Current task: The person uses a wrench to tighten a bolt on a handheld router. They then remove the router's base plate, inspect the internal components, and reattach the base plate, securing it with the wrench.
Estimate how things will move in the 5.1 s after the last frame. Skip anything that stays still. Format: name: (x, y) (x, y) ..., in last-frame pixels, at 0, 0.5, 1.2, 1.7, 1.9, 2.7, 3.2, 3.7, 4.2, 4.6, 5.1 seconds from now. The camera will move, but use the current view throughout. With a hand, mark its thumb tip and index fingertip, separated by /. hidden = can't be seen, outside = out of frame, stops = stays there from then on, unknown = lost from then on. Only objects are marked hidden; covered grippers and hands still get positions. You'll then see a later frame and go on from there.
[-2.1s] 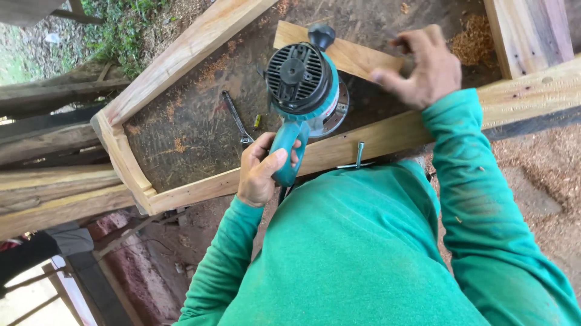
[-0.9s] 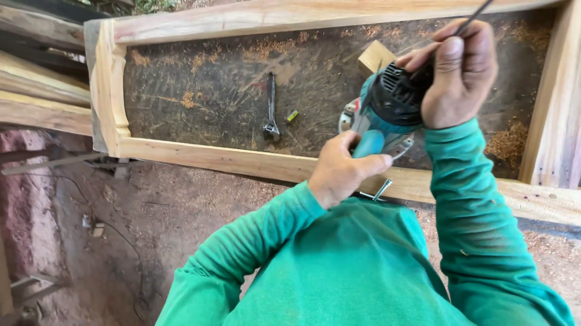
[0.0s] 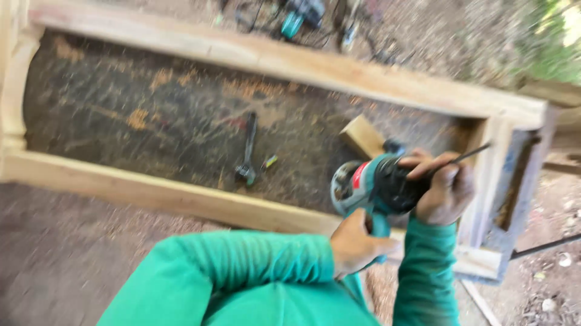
teal and silver handheld router: (377, 186) (384, 180) (380, 189) (369, 187) (375, 190) (363, 230) (366, 229) (361, 234) (376, 192) (385, 189) (394, 198)
adjustable wrench: (248, 149) (248, 149) (248, 149) (253, 156) (257, 143) (530, 96) (452, 143) (494, 73) (284, 148) (270, 150) (270, 150)
long steel nail: (457, 159) (462, 153) (453, 164) (440, 165) (447, 170) (435, 171) (429, 172) (437, 170) (448, 168) (450, 170) (456, 218)
left hand: (393, 244)/(377, 237) (389, 233)/(377, 233) (382, 240)/(374, 242) (251, 175)/(242, 172) (258, 156)/(256, 160) (455, 123)/(525, 78) (395, 163)/(425, 145) (414, 157)/(448, 122) (273, 167)/(273, 153) (358, 257)/(343, 234) (388, 251)/(364, 235)
right hand: (453, 169)/(438, 162) (453, 160)/(435, 157) (442, 172)/(433, 165) (426, 171)/(416, 167) (437, 177)/(419, 174) (411, 186)/(417, 176) (417, 178)/(410, 176) (402, 185)/(407, 188) (445, 175)/(423, 178) (444, 175)/(429, 175) (444, 225)/(449, 219)

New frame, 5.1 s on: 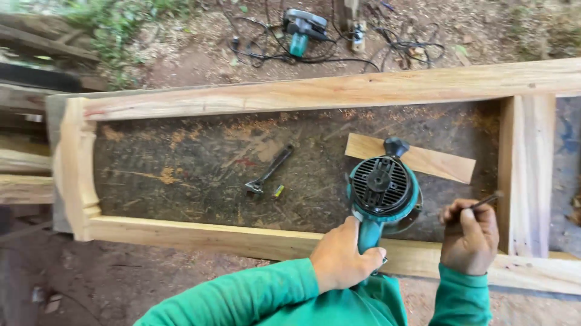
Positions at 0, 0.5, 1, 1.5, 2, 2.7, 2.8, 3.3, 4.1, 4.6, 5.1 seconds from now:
teal and silver handheld router: (383, 192) (366, 191) (348, 184) (359, 196) (357, 185) stops
long steel nail: (479, 204) (459, 196) (440, 189) (414, 191) (400, 193) (405, 190) (404, 191) hidden hidden (404, 190) (406, 192)
left hand: (378, 252)/(360, 236) (372, 258)/(361, 230) (332, 238)/(332, 218) (340, 249)/(340, 230) (324, 237)/(332, 219) (327, 235)/(336, 210) stops
right hand: (466, 213)/(469, 206) (412, 201)/(406, 199) (435, 200)/(428, 191) (397, 213)/(404, 183) (392, 213)/(390, 191) (394, 213)/(393, 189) (391, 214)/(394, 188) (398, 198)/(387, 202) (400, 196)/(390, 200) (395, 206)/(393, 192) (393, 209)/(394, 192)

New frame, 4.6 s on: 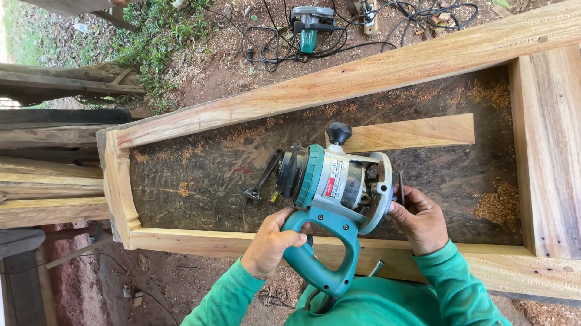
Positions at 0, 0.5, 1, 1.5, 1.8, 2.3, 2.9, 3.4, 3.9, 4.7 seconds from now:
teal and silver handheld router: (334, 185) (335, 185) (335, 189) (338, 190) (334, 186) (343, 186) (358, 175) stops
long steel nail: (401, 188) (404, 190) (409, 191) (405, 190) (404, 184) (407, 186) (417, 181) stops
L-shaped chrome socket wrench: (375, 269) (375, 269) (375, 269) (375, 269) (375, 269) (375, 269) (342, 253) (313, 238) (301, 222) (334, 216)
left hand: (299, 239)/(313, 214) (300, 240)/(313, 215) (299, 242)/(314, 215) (301, 242)/(315, 217) (307, 236)/(311, 218) (320, 224)/(323, 207) (416, 270)/(411, 267) (319, 236)/(317, 237) (312, 221)/(315, 218) (335, 212)/(338, 211)
right hand: (390, 207)/(391, 191) (389, 210)/(391, 192) (391, 214)/(398, 187) (398, 202)/(395, 195) (389, 197)/(393, 190) (391, 201)/(400, 188) (400, 205)/(412, 182) (399, 206)/(410, 182) (397, 210)/(408, 187) (399, 207)/(407, 182)

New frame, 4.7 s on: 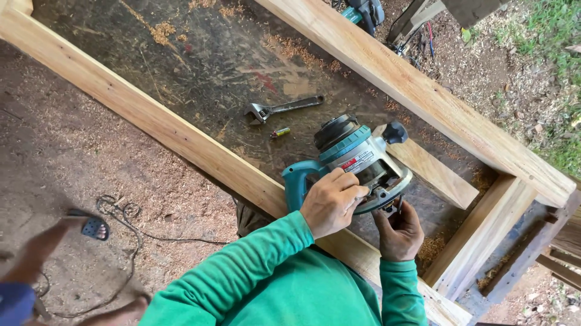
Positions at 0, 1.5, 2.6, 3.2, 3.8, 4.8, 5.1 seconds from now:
L-shaped chrome socket wrench: (365, 197) (382, 193) (386, 199) (369, 204) (373, 199) stops
left hand: (363, 193)/(365, 194) (363, 198)/(371, 208) (378, 203)/(378, 206) (360, 212)/(347, 222) (346, 209)/(349, 205) (354, 201)/(354, 202) (353, 201)/(352, 203)
right hand: (372, 211)/(394, 199) (374, 209)/(384, 200) (372, 211)/(390, 205) (373, 212)/(391, 204) (371, 214)/(389, 204) (393, 201)/(388, 204) (390, 198)/(388, 204)

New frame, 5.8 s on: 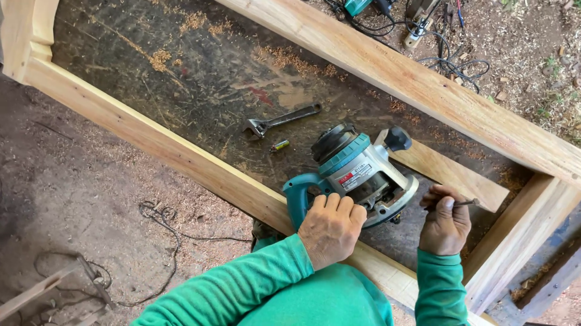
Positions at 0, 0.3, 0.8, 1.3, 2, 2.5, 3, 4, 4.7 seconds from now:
teal and silver handheld router: (356, 174) (354, 171) (350, 174) (350, 172) (354, 172) (351, 172) (350, 171) (370, 172) (373, 168)
adjustable wrench: (283, 119) (283, 119) (283, 119) (283, 119) (283, 119) (283, 119) (283, 119) (295, 111) (402, 296)
long steel nail: (454, 205) hidden hidden hidden hidden hidden hidden (404, 207) (404, 207)
L-shaped chrome socket wrench: (367, 206) (365, 203) hidden hidden hidden hidden hidden (360, 208) (353, 200)
left hand: (356, 213)/(352, 215) (357, 213)/(351, 214) (356, 211)/(349, 214) (375, 228)/(348, 210) (377, 225)/(349, 213) (375, 223)/(348, 210) (373, 221)/(347, 208) (284, 125)/(277, 111) (441, 312)/(438, 301)
right hand: (450, 196)/(437, 189) (422, 193)/(416, 178) (410, 182)/(398, 180) (442, 195)/(419, 176) (429, 184)/(401, 173) (434, 189)/(408, 174) (380, 222)/(396, 202) (349, 219)/(378, 214) (337, 205)/(370, 206)

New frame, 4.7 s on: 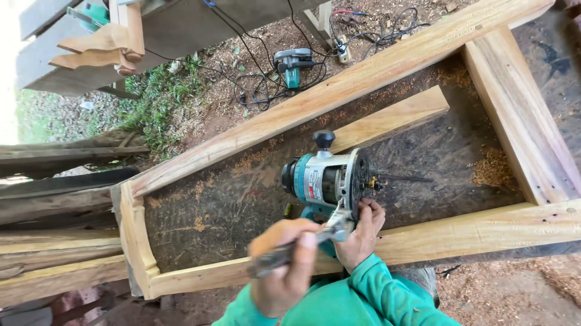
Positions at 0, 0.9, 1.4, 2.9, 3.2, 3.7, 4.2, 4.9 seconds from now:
adjustable wrench: (298, 248) (351, 225) (357, 231) (351, 224) (350, 222) (353, 229) (350, 228) (335, 221)
L-shaped chrome socket wrench: (336, 211) (333, 210) (334, 212) (330, 209) (332, 206) (329, 213) (315, 205) (315, 205)
left hand: (314, 239)/(321, 233) (357, 234)/(357, 221) (365, 241)/(364, 238) (357, 238)/(360, 229) (355, 234)/(359, 227) (364, 242)/(358, 232) (364, 244)/(358, 232) (342, 235)/(342, 230)
right hand: (325, 223)/(355, 204) (343, 212)/(359, 202) (359, 213)/(368, 201) (373, 190)/(374, 177) (373, 190)/(374, 177) (366, 207)/(354, 216) (360, 206)/(350, 210) (364, 203)/(353, 213)

